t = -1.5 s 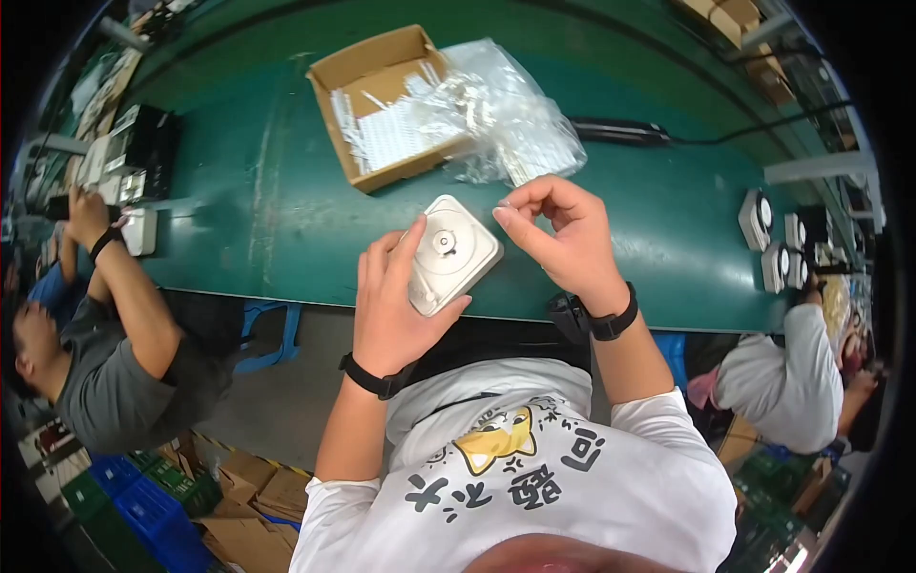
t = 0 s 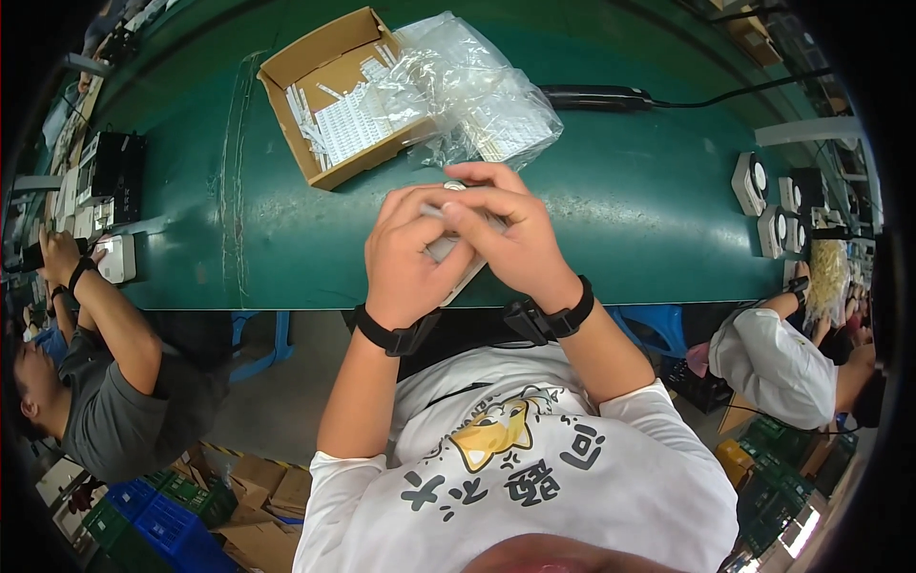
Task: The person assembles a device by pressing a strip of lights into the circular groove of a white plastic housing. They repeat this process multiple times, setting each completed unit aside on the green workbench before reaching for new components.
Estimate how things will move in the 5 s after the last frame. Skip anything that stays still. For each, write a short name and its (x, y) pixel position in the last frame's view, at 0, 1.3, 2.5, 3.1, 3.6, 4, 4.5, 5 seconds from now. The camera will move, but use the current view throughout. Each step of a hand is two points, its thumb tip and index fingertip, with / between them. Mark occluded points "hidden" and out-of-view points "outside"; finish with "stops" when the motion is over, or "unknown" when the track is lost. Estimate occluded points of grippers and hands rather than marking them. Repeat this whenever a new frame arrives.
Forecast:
white square plastic housing: (452, 246) (456, 241) (460, 236) (462, 225) stops
left hand: (475, 235)/(469, 222) (454, 243)/(452, 231) (475, 234)/(469, 236) stops
right hand: (449, 219)/(439, 200) (518, 217)/(519, 200) (491, 232)/(492, 224) (503, 224)/(502, 216) (503, 222)/(502, 217) (498, 221)/(496, 218) (493, 225)/(489, 219) (489, 222)/(486, 218)

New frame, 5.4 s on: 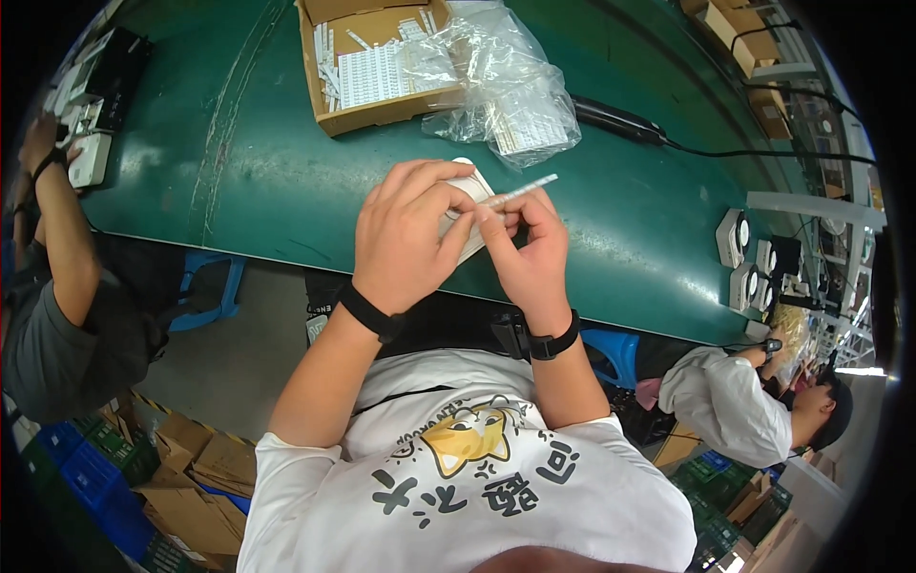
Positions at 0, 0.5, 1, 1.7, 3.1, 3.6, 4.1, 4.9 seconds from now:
white square plastic housing: (458, 209) (479, 229) (478, 237) (476, 233) (471, 232) (473, 232) (476, 229) (521, 219)
thin white light strip: (518, 191) (512, 225) (496, 199) (466, 204) hidden hidden hidden hidden
left hand: (465, 215)/(460, 209) (487, 272)/(479, 208) (483, 210)/(481, 190) (441, 211)/(439, 196) (470, 279)/(470, 252) (464, 289)/(467, 209) (468, 283)/(479, 226) (518, 281)/(517, 237)
right hand: (476, 212)/(482, 211) (497, 225)/(506, 212) (494, 221)/(503, 191) (503, 234)/(487, 209) (502, 233)/(478, 211) (484, 232)/(495, 229) (496, 231)/(507, 220) (538, 217)/(550, 208)

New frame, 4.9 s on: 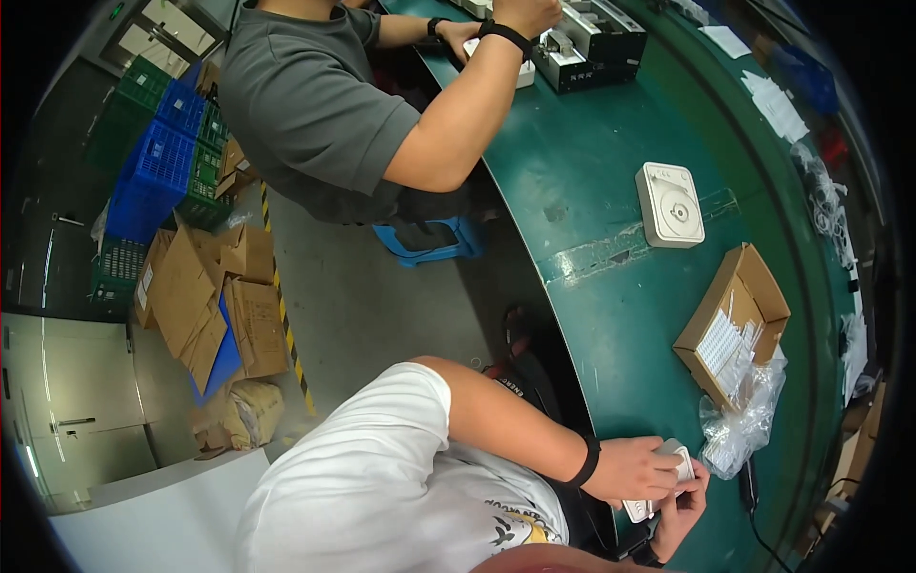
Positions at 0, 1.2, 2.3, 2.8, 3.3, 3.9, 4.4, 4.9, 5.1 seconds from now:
white square plastic housing: (658, 478) (659, 436) (653, 420) (649, 422) (652, 420) (640, 410) (662, 438) (662, 483) (684, 518)
left hand: (616, 506)/(649, 487) (636, 453)/(657, 437) (625, 423)/(652, 414) (633, 415)/(644, 417) (633, 418)/(640, 420) (634, 413)/(656, 395) (655, 438)/(664, 421) (660, 472)/(663, 460) (655, 450)/(650, 443)
right hand: (666, 486)/(675, 488) (658, 446)/(668, 459) (638, 430)/(654, 447) (643, 434)/(641, 454) (643, 435)/(643, 456) (643, 434)/(643, 452) (626, 448)/(681, 442) (639, 489)/(698, 467) (674, 517)/(714, 506)

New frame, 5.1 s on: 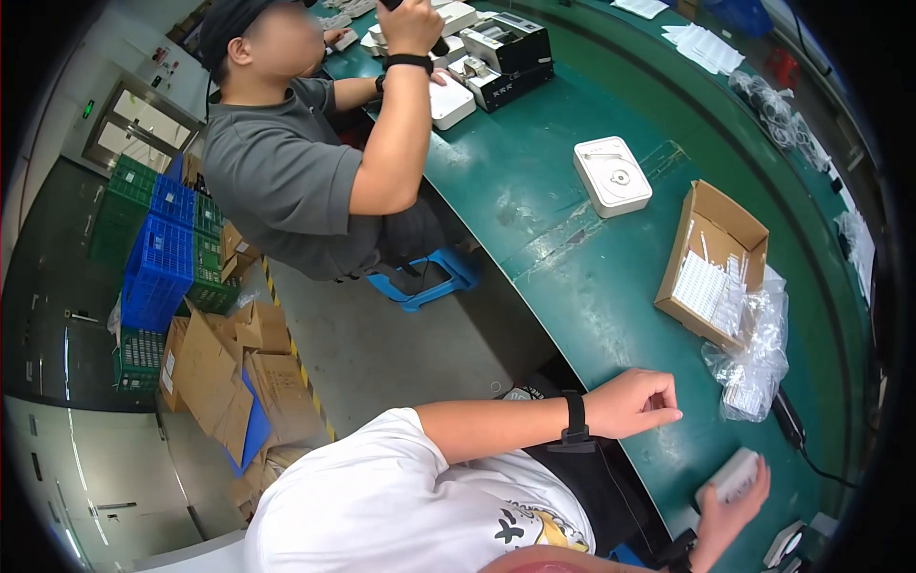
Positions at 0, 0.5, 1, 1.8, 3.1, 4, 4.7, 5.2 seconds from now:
white square plastic housing: (730, 478) (773, 507) stops
white square plastic housing: (611, 176) (611, 176) (611, 176) (615, 175) (616, 331) (620, 340) (643, 367) (642, 370)
thin white light strip: hidden hidden hidden hidden (697, 244) hidden (663, 386) (647, 417)
left hand: (674, 414)/(667, 409) (671, 395)/(660, 407) (661, 370)/(629, 389) (640, 193)/(637, 157) (626, 354)/(629, 300) (625, 334)/(632, 323) (650, 361)/(656, 355) (651, 365)/(653, 360)
right hand: (720, 481)/(759, 457) (779, 487)/(795, 494) (745, 358)/(743, 376) (736, 372)/(732, 400) (703, 244)/(709, 246) (732, 282)/(736, 275) (648, 397)/(657, 388) (636, 402)/(644, 394)

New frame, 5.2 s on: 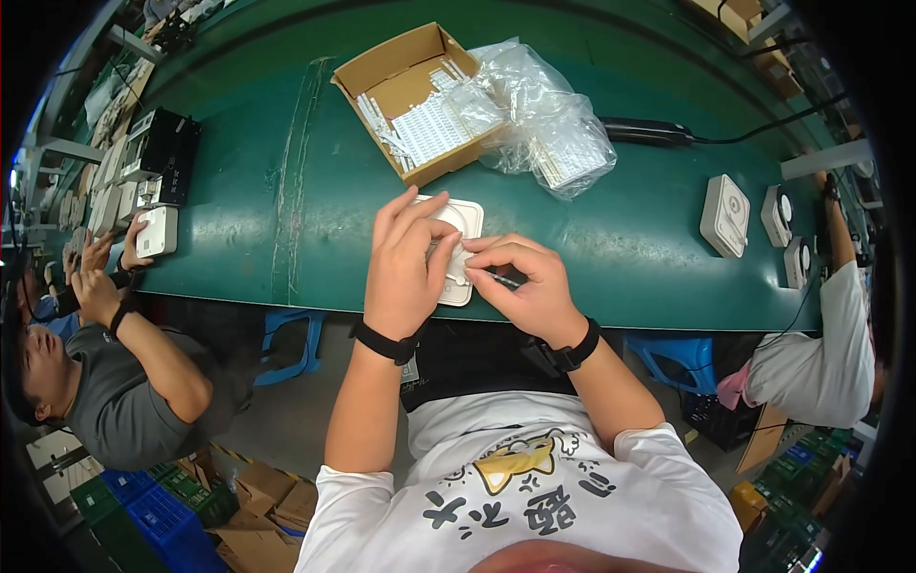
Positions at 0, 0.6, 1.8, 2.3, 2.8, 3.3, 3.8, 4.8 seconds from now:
white square plastic housing: (444, 251) (445, 250) (444, 248) (449, 251) (461, 254) stops
thin white light strip: (495, 276) (494, 275) (480, 228) (477, 226) (507, 228) (482, 234) (480, 234) (478, 242)
left hand: (450, 237)/(445, 233) (449, 239)/(448, 228) (452, 244)/(447, 232) (456, 247)/(453, 235) (468, 247)/(463, 236) (470, 247)/(469, 235) (470, 246)/(470, 233) (464, 243)/(461, 236)
right hand: (472, 277)/(470, 264) (469, 274)/(466, 262) (485, 236)/(478, 221) (486, 238)/(480, 222) (494, 236)/(492, 225) (494, 237)/(488, 228) (490, 233)/(485, 222) (488, 242)/(487, 234)

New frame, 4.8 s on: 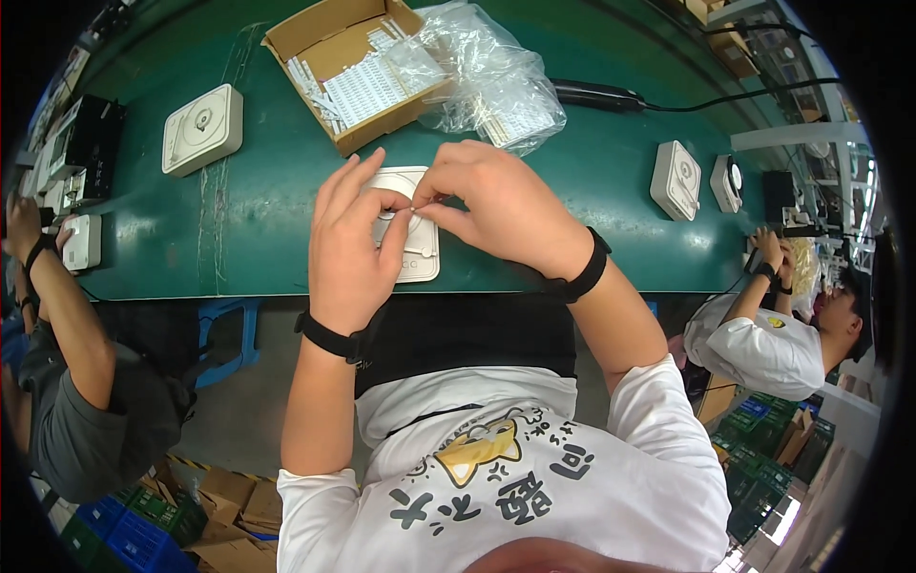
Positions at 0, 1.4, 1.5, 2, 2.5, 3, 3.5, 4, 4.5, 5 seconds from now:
thin white light strip: (418, 209) (423, 202) (424, 203) (440, 192) (434, 197) (427, 199) (442, 196) (456, 182) (444, 174) (437, 165)
right hand: (428, 209)/(428, 200) (432, 204)/(433, 195) (432, 204)/(433, 195) (436, 202)/(436, 192) (442, 201)/(433, 191) (436, 202)/(428, 190) (433, 211)/(424, 192) (432, 205)/(429, 192) (422, 204)/(424, 192) (420, 195)/(429, 178)

